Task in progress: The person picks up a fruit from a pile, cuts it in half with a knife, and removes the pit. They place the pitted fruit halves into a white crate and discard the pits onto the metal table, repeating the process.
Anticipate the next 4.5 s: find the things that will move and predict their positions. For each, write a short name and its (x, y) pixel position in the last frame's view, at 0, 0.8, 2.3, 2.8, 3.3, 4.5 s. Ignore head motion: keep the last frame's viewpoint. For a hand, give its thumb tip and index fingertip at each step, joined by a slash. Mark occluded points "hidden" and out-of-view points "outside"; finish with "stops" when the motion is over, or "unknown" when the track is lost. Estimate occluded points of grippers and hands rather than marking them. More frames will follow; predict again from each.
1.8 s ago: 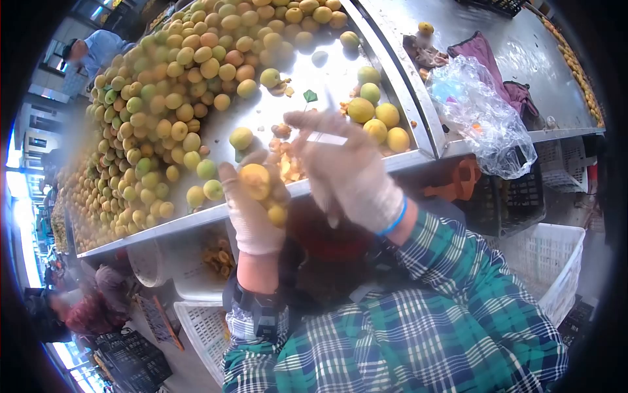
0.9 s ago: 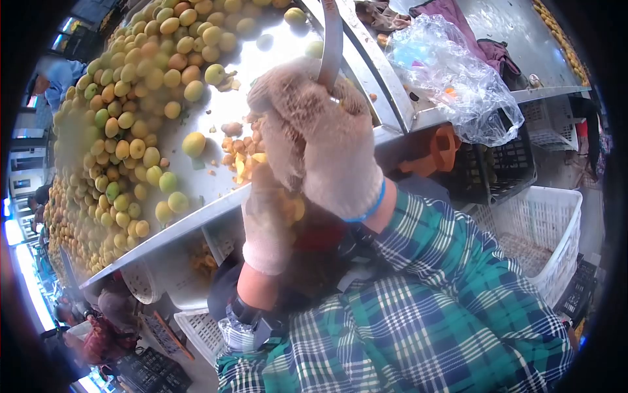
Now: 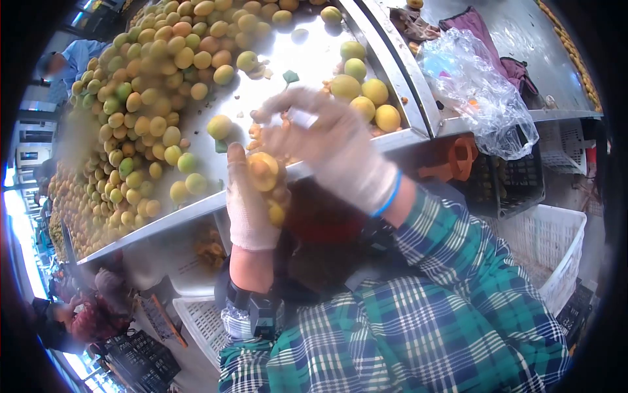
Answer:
red-handled curved knife: (327, 108) (292, 123) (323, 245) (351, 202) (320, 147) (159, 332)
cigarette: (302, 118) (286, 121) hidden (341, 175) (315, 138) (178, 344)
yellow apricot: (265, 179) (225, 206) hidden hidden hidden hidden
yellow apricot: hidden hidden hidden hidden (153, 163) (162, 362)
left hand: (233, 147)/(271, 151) (186, 180)/(222, 178) (184, 327)/(190, 316) (132, 209)/(139, 205) (157, 166)/(150, 159) (140, 364)/(159, 340)
right hand: (272, 144)/(274, 116) (265, 131)/(265, 118) (316, 221)/(309, 223) (333, 195)/(328, 186) (307, 155)/(306, 156) (185, 346)/(166, 340)

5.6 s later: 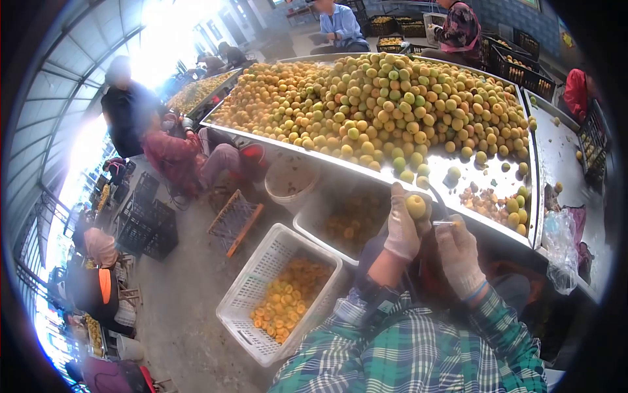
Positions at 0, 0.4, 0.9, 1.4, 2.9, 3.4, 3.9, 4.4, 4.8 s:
red-handled curved knife: (442, 208) (447, 211) (442, 227) (450, 223) (447, 224) (452, 221) (459, 229) (462, 233) (461, 244)
cigarette: (446, 223) (448, 222) (447, 236) (452, 236) (449, 235) (455, 229) (460, 237) (465, 243) (464, 253)
yellow apricot: (415, 206) (416, 206) (425, 211) (428, 216) (447, 214) (453, 216) (451, 218) (461, 232) (465, 239)
left hand: (392, 183)/(423, 204) (397, 184)/(424, 201) (407, 188)/(433, 207) (407, 194)/(432, 209) (439, 204)/(449, 211) (455, 212)/(453, 197) (444, 205)/(452, 213) (465, 219)/(458, 231) (470, 228)/(465, 231)
right hand: (441, 226)/(443, 228) (444, 226)/(443, 227) (441, 238)/(448, 239) (448, 240)/(453, 240) (446, 237)/(449, 239) (450, 238)/(454, 235) (459, 242)/(461, 243) (461, 248)/(466, 249) (458, 255)/(468, 252)

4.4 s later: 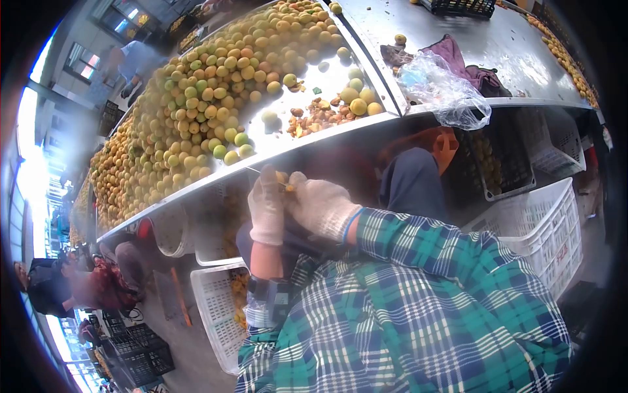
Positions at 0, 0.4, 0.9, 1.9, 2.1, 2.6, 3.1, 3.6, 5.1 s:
red-handled curved knife: (278, 182) (291, 189) (295, 182) (303, 167) (298, 169) (294, 183) (289, 184) (322, 154) hidden
cigarette: (289, 188) (302, 194) (305, 190) (311, 181) (309, 181) (301, 192) (312, 172) (326, 147) (321, 140)
yellow apricot: (280, 180) (287, 183) (307, 180) (286, 184) (272, 172) (282, 188) (276, 184) (271, 195) (295, 193)
left hand: (264, 170)/(282, 179) (278, 172)/(286, 173) (324, 182)/(307, 177) (279, 177)/(290, 164) (273, 169)/(279, 151) (262, 168)/(282, 160) (257, 165)/(277, 161) (246, 174)/(273, 170) (273, 164)/(297, 168)
right hand: (285, 198)/(300, 190) (295, 202)/(309, 188) (307, 197)/(311, 183) (294, 199)/(290, 185) (297, 191)/(292, 179) (290, 215)/(292, 210) (281, 204)/(289, 217) (292, 153)/(297, 164) (302, 149)/(300, 140)

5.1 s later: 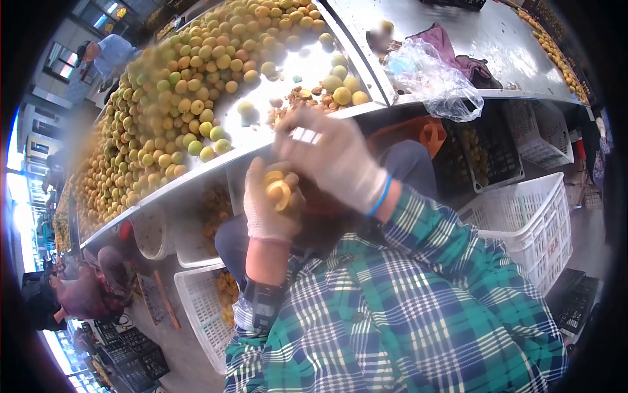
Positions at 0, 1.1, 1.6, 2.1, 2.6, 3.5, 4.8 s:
red-handled curved knife: hidden (325, 172) (310, 194) (314, 186) (304, 165) (276, 66) (253, 105)
cigarette: (306, 136) hidden hidden hidden (290, 146) (274, 67) (260, 111)
yellow apricot: (279, 191) (194, 249) (204, 317) hidden hidden hidden hidden
left hand: (253, 160)/(279, 164) (174, 240)/(185, 232) (192, 318)/(197, 308) (209, 307)/(217, 306) (162, 254)/(172, 253) (177, 162)/(166, 169) (221, 104)/(249, 112)
right hand: (286, 146)/(283, 136) (304, 130)/(306, 127) (286, 167)/(287, 172) (290, 164)/(295, 164) (287, 151)/(287, 151) (268, 67)/(269, 77) (261, 118)/(258, 91)

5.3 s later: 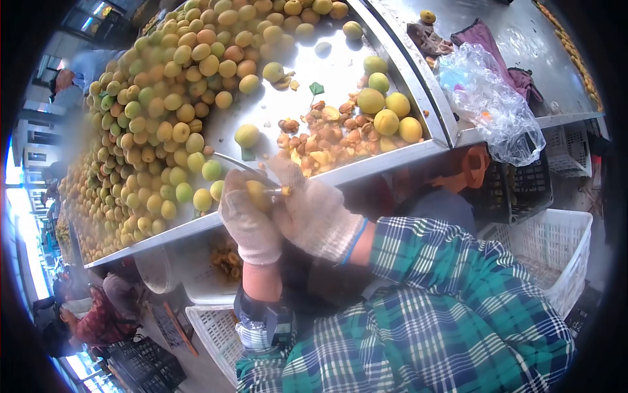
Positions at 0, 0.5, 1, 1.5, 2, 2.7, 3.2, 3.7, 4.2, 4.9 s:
red-handled curved knife: (263, 177) (278, 204) (263, 198) (260, 196) (263, 184) (274, 196) (271, 174) (263, 204) (254, 241) (304, 207)
cigarette: (278, 191) (272, 199) (276, 207) (273, 204) (277, 195) hidden hidden hidden hidden hidden
yellow apricot: (257, 195) (233, 203) (234, 192) (235, 191) (249, 177) (260, 180) (267, 183) (285, 199) (247, 270) (297, 255)
left hand: (233, 176)/(258, 177) (212, 178)/(236, 181) (196, 187)/(238, 171) (199, 186)/(245, 169) (228, 180)/(242, 166) (223, 185)/(241, 173) (281, 179)/(261, 184) (307, 210)/(276, 187) (275, 293)/(253, 258) (337, 276)/(289, 252)
right hand: (275, 203)/(277, 163) (276, 230)/(291, 237) (268, 220)/(280, 169) (257, 212)/(273, 164) (269, 203)/(258, 157) (279, 210)/(265, 166) (292, 202)/(286, 173) (297, 223)/(285, 205) (267, 275)/(253, 256) (300, 234)/(287, 222)

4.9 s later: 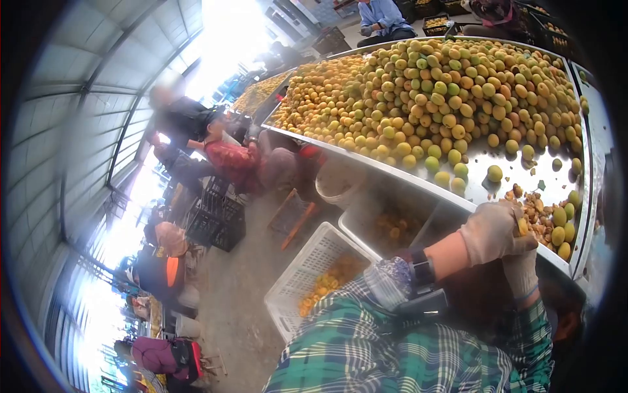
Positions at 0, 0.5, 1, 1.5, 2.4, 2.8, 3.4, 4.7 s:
red-handled curved knife: (517, 224) (518, 225) (519, 227) (521, 218) (518, 243) (511, 256) (540, 229) (537, 221)
cigarette: hidden hidden (519, 239) hidden hidden hidden (544, 225) (533, 228)
yellow apricot: (521, 226) (506, 260) (478, 200) (505, 235) (512, 236) (507, 228) (515, 214) (517, 210)
left hand: (529, 248)/(514, 225) (504, 286)/(510, 243) (497, 218)/(484, 202) (507, 255)/(509, 216) (515, 229)/(512, 220) (505, 206)/(504, 211) (508, 200)/(512, 201) (516, 211)/(519, 212)
right hand: (503, 236)/(502, 225) (484, 271)/(490, 248) (504, 235)/(505, 226) (517, 224)/(506, 226) (522, 222)/(509, 225) (521, 225)/(515, 231) (538, 215)/(532, 205) (526, 216)/(524, 211)

